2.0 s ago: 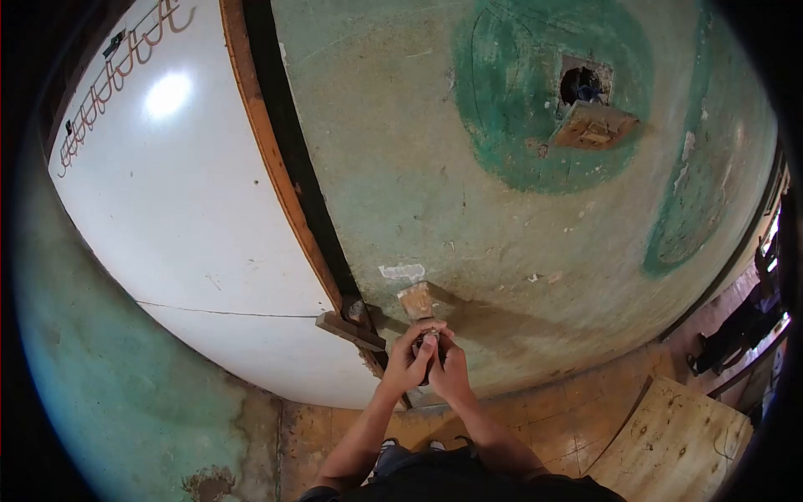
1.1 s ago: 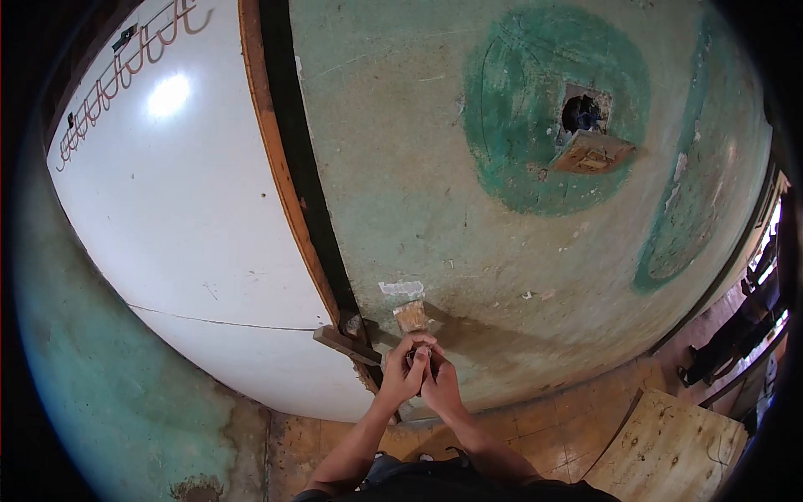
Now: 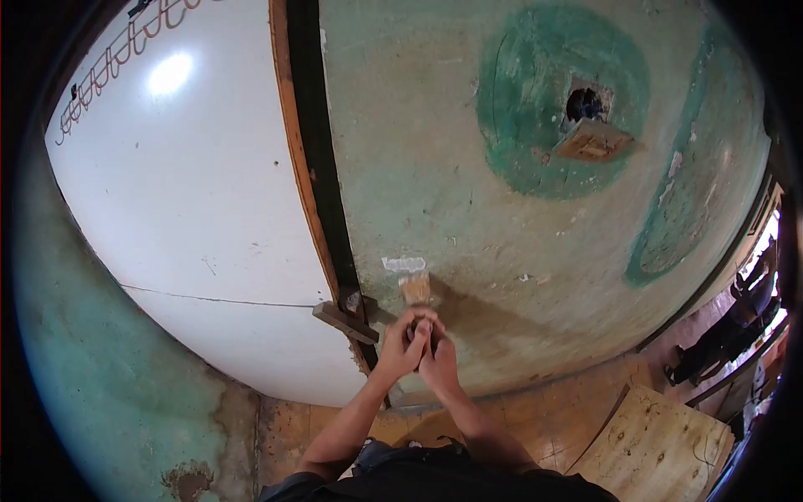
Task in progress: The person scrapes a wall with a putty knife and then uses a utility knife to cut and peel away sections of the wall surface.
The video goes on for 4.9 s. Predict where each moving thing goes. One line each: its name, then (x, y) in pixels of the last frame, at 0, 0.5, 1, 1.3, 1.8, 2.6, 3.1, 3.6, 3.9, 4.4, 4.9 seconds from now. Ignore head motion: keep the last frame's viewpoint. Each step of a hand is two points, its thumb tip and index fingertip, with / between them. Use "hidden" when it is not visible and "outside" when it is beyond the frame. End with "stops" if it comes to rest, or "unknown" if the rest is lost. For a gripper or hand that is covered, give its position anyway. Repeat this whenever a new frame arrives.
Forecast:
putty knife with worn blade: (418, 299) (416, 293) (415, 304) (417, 305) (416, 286) (416, 305) (415, 295) (420, 275) (416, 283) stops
left hand: (426, 324)/(431, 318) (424, 317)/(431, 311) (426, 326)/(433, 320) (425, 329)/(431, 322) (425, 313)/(433, 306) (424, 328)/(430, 320) (421, 318)/(428, 311) (429, 302)/(436, 293) (425, 306)/(429, 298) (427, 312)/(433, 303) (422, 313)/(427, 305)
right hand: (422, 330)/(414, 332) (420, 323)/(412, 326) (422, 330)/(414, 334) (420, 338)/(414, 339) (421, 320)/(414, 322) (419, 337)/(411, 338) (421, 327)/(416, 321) (427, 309)/(416, 311) (419, 320)/(406, 324) (423, 321)/(417, 319) (420, 321)/(411, 319)

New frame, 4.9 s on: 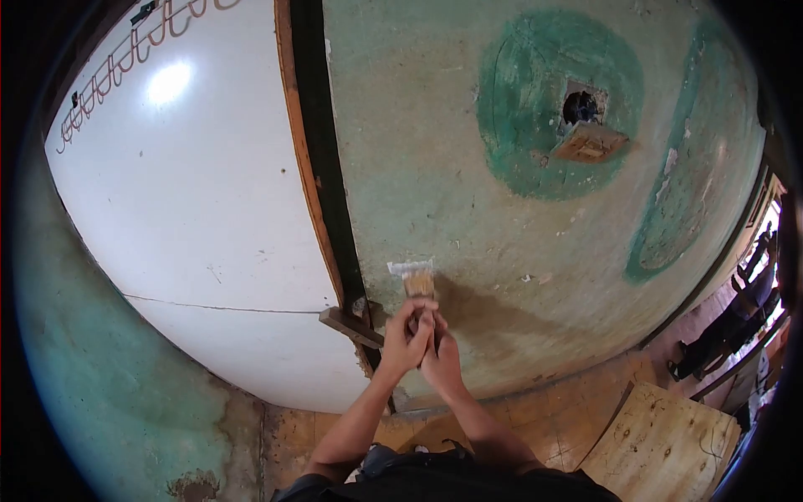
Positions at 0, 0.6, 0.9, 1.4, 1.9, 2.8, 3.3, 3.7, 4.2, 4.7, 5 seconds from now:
putty knife with worn blade: (420, 292) (419, 304) (423, 307) (419, 282) (415, 305) (412, 282) (408, 302) (411, 293) (409, 286) stops
left hand: (428, 316)/(433, 307) (425, 328)/(429, 321) (430, 329)/(435, 321) (427, 305)/(431, 297) (424, 327)/(427, 319) (420, 304)/(424, 292) (417, 322)/(422, 313) (419, 317)/(422, 307) (416, 307)/(420, 300) (410, 306)/(414, 298) (412, 307)/(414, 300)
right hand: (426, 323)/(417, 322) (424, 335)/(417, 332) (426, 333)/(418, 328) (420, 325)/(410, 328) (423, 336)/(413, 331) (419, 328)/(418, 317) (417, 340)/(415, 325) (422, 332)/(421, 315) (415, 329)/(408, 323) stops

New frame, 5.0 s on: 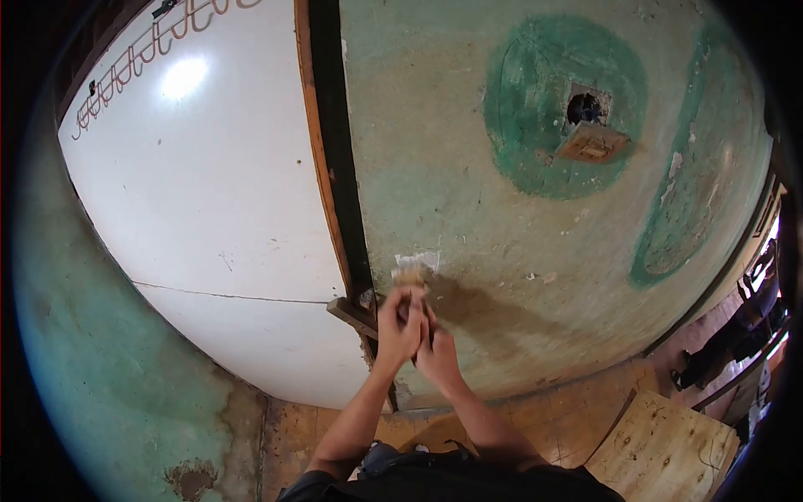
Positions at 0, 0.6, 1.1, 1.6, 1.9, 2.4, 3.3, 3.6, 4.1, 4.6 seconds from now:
putty knife with worn blade: (412, 282) (404, 280) (403, 278) (397, 274) (401, 274) (403, 282) (399, 283) (402, 279) (406, 277) (407, 270)

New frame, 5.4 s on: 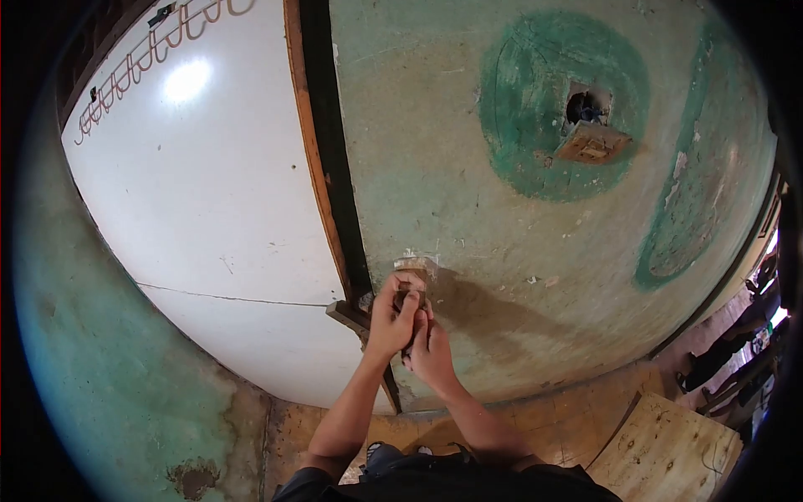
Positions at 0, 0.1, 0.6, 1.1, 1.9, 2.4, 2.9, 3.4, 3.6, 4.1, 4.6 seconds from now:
putty knife with worn blade: (410, 272) (410, 275) (418, 278) (421, 288) (424, 263) (459, 415) (431, 421) (364, 467) (379, 456) (401, 415) (427, 339)
dark red sandpaper piece: hidden hidden (410, 305) (414, 315) (414, 292) (414, 435) (382, 425) (335, 449) (329, 456) (343, 444) (419, 431)
left hand: (415, 290)/(418, 286) (413, 296)/(416, 292) (421, 296)/(422, 295) (428, 303)/(429, 303) (427, 280)/(429, 281) (435, 399)/(444, 395) (382, 388)/(381, 400) (340, 418)/(344, 435) (335, 420)/(337, 433) (362, 430)/(362, 424) (435, 398)/(432, 394)
right hand: (420, 315)/(408, 322) (419, 317)/(406, 326) (430, 317)/(418, 331) (432, 320)/(421, 331) (437, 305)/(423, 309) (474, 416)/(471, 432) (438, 424)/(433, 432) (366, 476)/(371, 479) (384, 463)/(391, 461) (398, 425)/(397, 431) (425, 346)/(422, 350)

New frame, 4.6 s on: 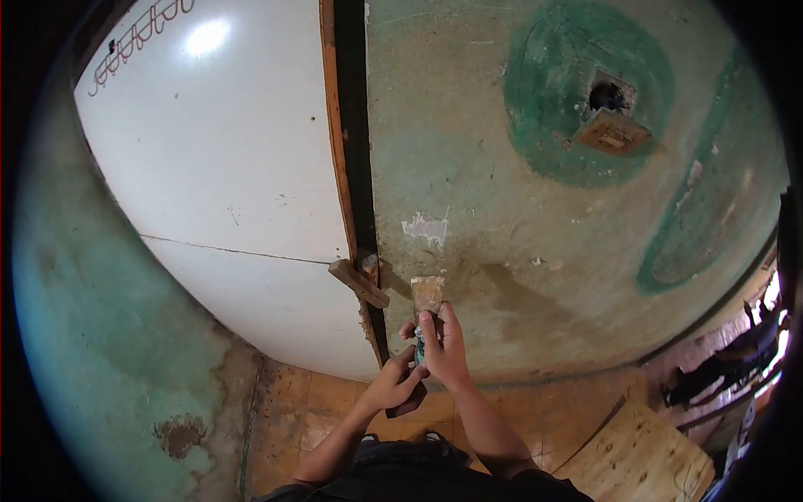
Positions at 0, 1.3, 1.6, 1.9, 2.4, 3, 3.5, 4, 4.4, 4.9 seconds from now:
putty knife with worn blade: (428, 306) (419, 256) (419, 254) (419, 251) (420, 257) (421, 263) (421, 255) stops
dark red sandpaper piece: (409, 400) (412, 352) (413, 353) (415, 351) (415, 358) stops
left hand: (428, 367)/(425, 364) (406, 315)/(410, 307) stops
right hand: (425, 313)/(421, 317) (410, 258)/(408, 269) (409, 258)/(408, 271) (408, 255)/(406, 271) (411, 259)/(408, 277) (415, 264)/(411, 278) (412, 254)/(410, 271) stops

